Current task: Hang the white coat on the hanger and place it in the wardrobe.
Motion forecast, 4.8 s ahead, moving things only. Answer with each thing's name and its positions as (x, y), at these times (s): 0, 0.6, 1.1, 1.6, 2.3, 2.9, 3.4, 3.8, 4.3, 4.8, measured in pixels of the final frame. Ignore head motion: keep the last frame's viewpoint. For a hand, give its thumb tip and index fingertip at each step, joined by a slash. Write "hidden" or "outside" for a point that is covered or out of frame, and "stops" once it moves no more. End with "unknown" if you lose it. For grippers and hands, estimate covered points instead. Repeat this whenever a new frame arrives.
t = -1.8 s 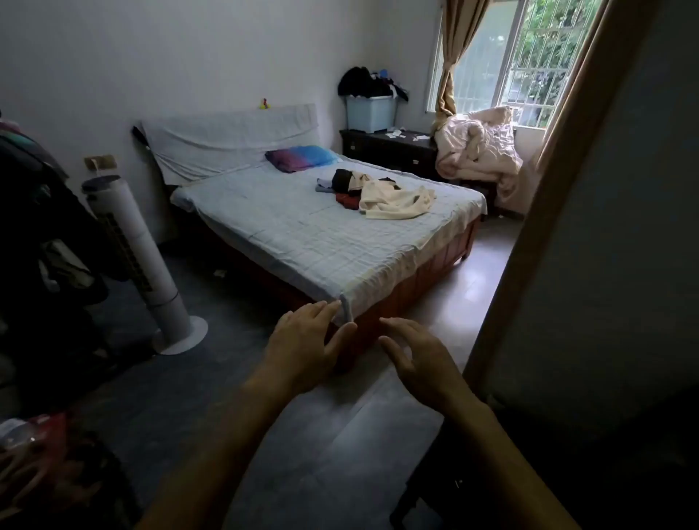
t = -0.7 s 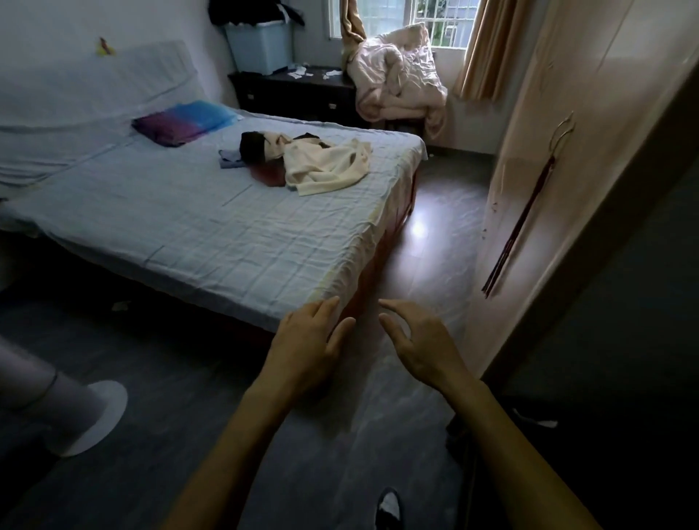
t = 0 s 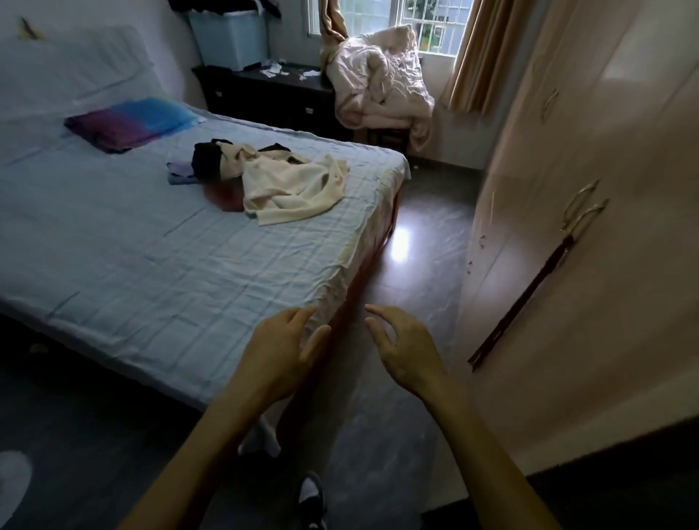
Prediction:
white fuzzy coat: (293, 189) (293, 189) (293, 189) (293, 189) (293, 189) (293, 189) (293, 189) (293, 189) (291, 183) (301, 166)
left hand: (330, 326)/(316, 303) (322, 203)/(319, 198) (374, 165)/(367, 163) (378, 144)/(370, 145) (352, 123)/(345, 127) (352, 114)/(343, 119) (332, 136)/(325, 142) (323, 161)/(317, 167) (319, 172)/(316, 181) (316, 159)/(312, 171)
right hand: (367, 318)/(364, 307) (346, 206)/(344, 203) (390, 165)/(386, 165) (392, 140)/(388, 142) (366, 120)/(363, 121) (356, 115)/(351, 118) (338, 136)/(334, 140) (327, 167)/(322, 170) (327, 178)/(325, 182) (321, 145)/(322, 152)

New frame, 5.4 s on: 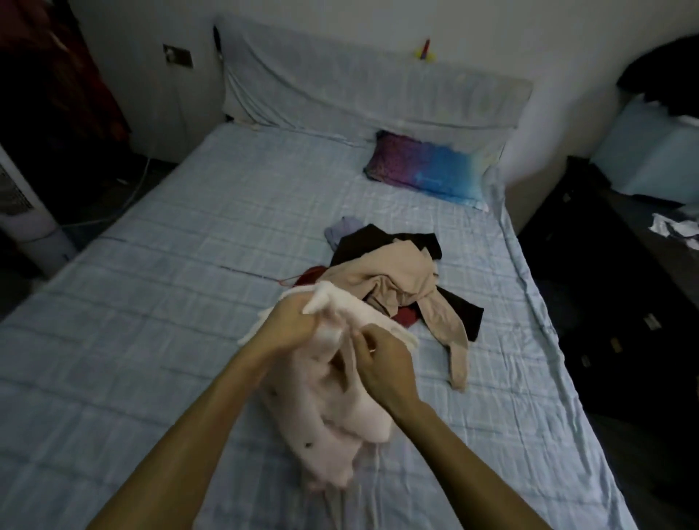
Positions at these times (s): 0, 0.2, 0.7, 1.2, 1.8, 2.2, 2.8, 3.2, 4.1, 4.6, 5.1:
white fuzzy coat: (328, 382) (322, 351) (326, 335) (327, 341) (313, 351) (384, 374) (402, 430) (376, 421) (351, 395) (357, 398) (381, 407)
purple hanger: (370, 311) (370, 311) (370, 311) (370, 311) (370, 311) (370, 311) (370, 311) (370, 311) (368, 330) (374, 313) (428, 293)
left hand: (323, 310)/(328, 311) (329, 275)/(342, 281) (334, 196)/(377, 175) (317, 222)/(363, 184) (241, 252)/(279, 221) (309, 289)/(332, 271) (356, 339)/(363, 334) (332, 344)/(332, 340) (319, 339)/(315, 328) (325, 333)/(326, 327) (358, 291)/(353, 287)
right hand: (356, 331)/(356, 354) (371, 293)/(375, 268) (357, 298)/(381, 242) (386, 319)/(400, 278) (436, 309)/(452, 286) (522, 311)/(527, 302) (485, 349)/(502, 371) (389, 326)/(391, 322) (350, 317)/(359, 308) (351, 306)/(361, 309) (427, 270)/(428, 281)

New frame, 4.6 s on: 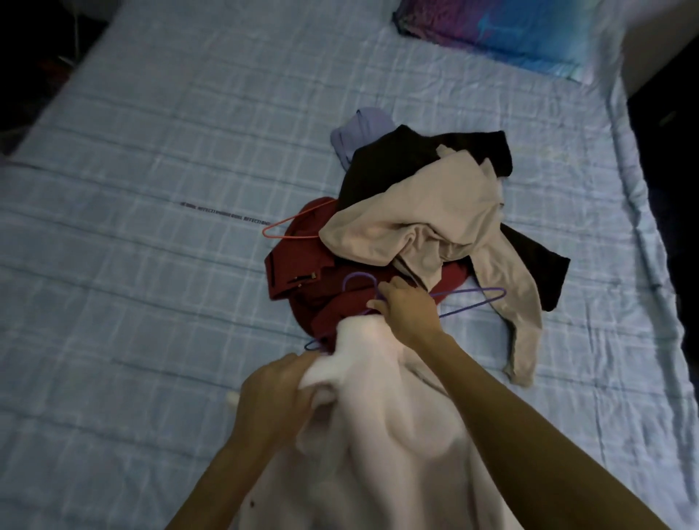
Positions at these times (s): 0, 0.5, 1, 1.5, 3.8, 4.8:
white fuzzy coat: (377, 432) outside outside outside outside outside
purple hanger: (406, 306) (550, 377) outside outside hidden hidden
left hand: (319, 381)/(323, 359) (377, 423)/(365, 385) (291, 494)/(297, 427) unknown
right hand: (369, 296)/(386, 297) (585, 355)/(569, 360) unknown

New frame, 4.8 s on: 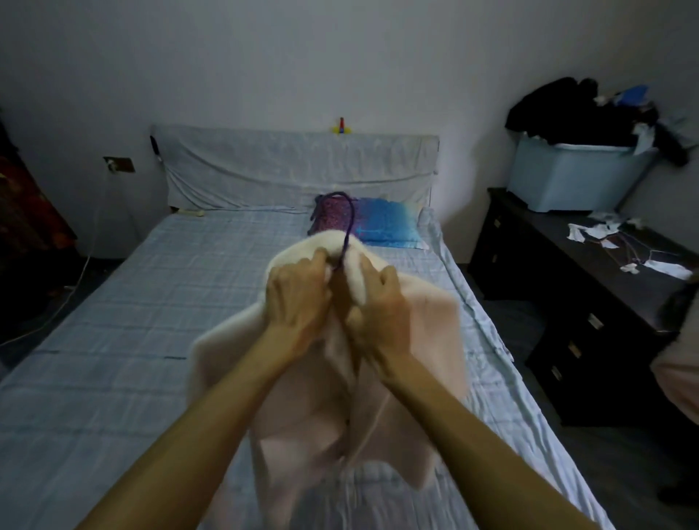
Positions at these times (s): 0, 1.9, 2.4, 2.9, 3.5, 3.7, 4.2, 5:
white fuzzy coat: (333, 366) (393, 308) (369, 339) (401, 338) outside outside hidden hidden
purple hanger: (341, 262) (394, 229) (380, 244) (450, 266) outside outside hidden hidden
left hand: (325, 271)/(320, 261) (336, 197)/(333, 223) (317, 246)/(303, 236) (391, 263)/(359, 282) outside/(629, 375) outside unknown
right hand: (360, 301)/(367, 255) (467, 239)/(468, 258) (461, 246)/(462, 265) (523, 287)/(525, 270) outside unknown

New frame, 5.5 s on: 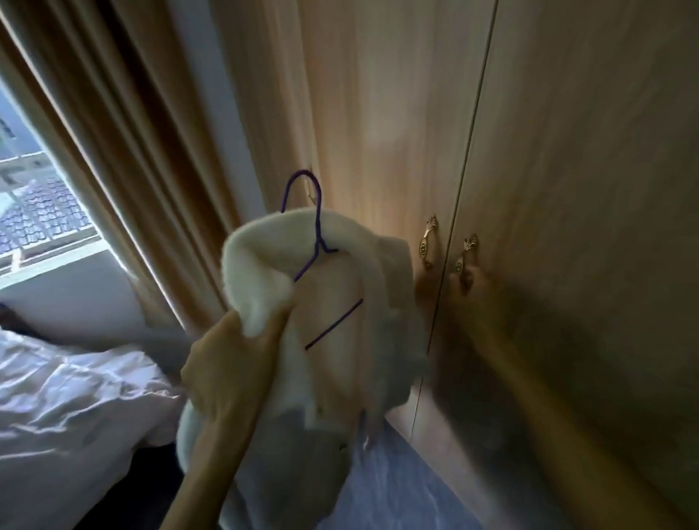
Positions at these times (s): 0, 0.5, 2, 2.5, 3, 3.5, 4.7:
white fuzzy coat: (267, 374) (255, 292) outside outside (214, 481) (385, 435) (281, 401)
purple hanger: (295, 280) (292, 229) outside outside (315, 367) (509, 285) (350, 247)
wooden wardrobe door, right-hinged: (579, 219) (560, 226) hidden hidden hidden hidden hidden
wooden wardrobe door, left-hinged: (388, 175) (388, 175) (388, 175) (388, 175) (388, 175) (373, 88) (326, 66)
right hand: (453, 269)/(456, 270) (449, 259)/(468, 260) outside outside (382, 467)/(485, 407) (546, 442)/(643, 438) (356, 336)/(420, 310)

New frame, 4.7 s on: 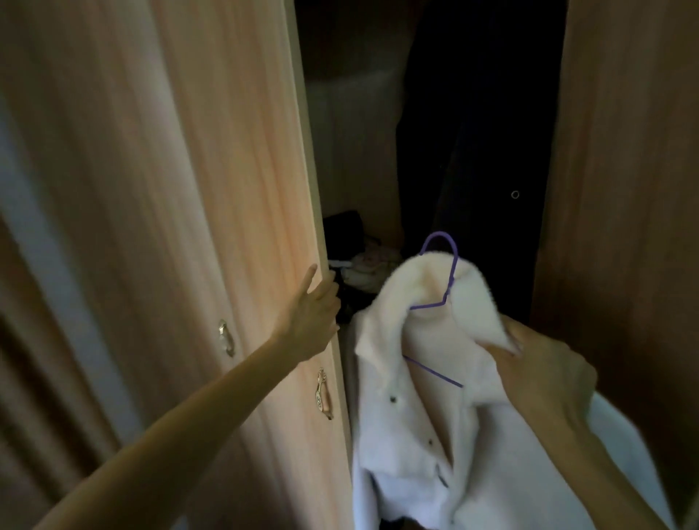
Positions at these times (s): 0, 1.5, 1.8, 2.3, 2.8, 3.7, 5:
white fuzzy coat: (459, 415) (371, 257) (392, 187) (408, 137) (440, 93) (461, 93) (440, 142)
purple hanger: (442, 311) (337, 154) (366, 84) (385, 38) outside (428, 11) (399, 65)
wooden wardrobe door, left-hinged: (257, 240) (163, 130) (163, 130) (163, 130) hidden hidden hidden
left hand: (342, 320)/(335, 295) (337, 179)/(331, 162) (359, 98)/(353, 95) (369, 48)/(367, 37) (384, 31)/(385, 21) (400, 49)/(403, 37) (355, 197)/(353, 188)
right hand: (485, 337)/(495, 314) (386, 167)/(389, 140) (400, 91)/(404, 81) (416, 32)/(420, 27) outside (450, 7)/outside (378, 196)/(380, 188)

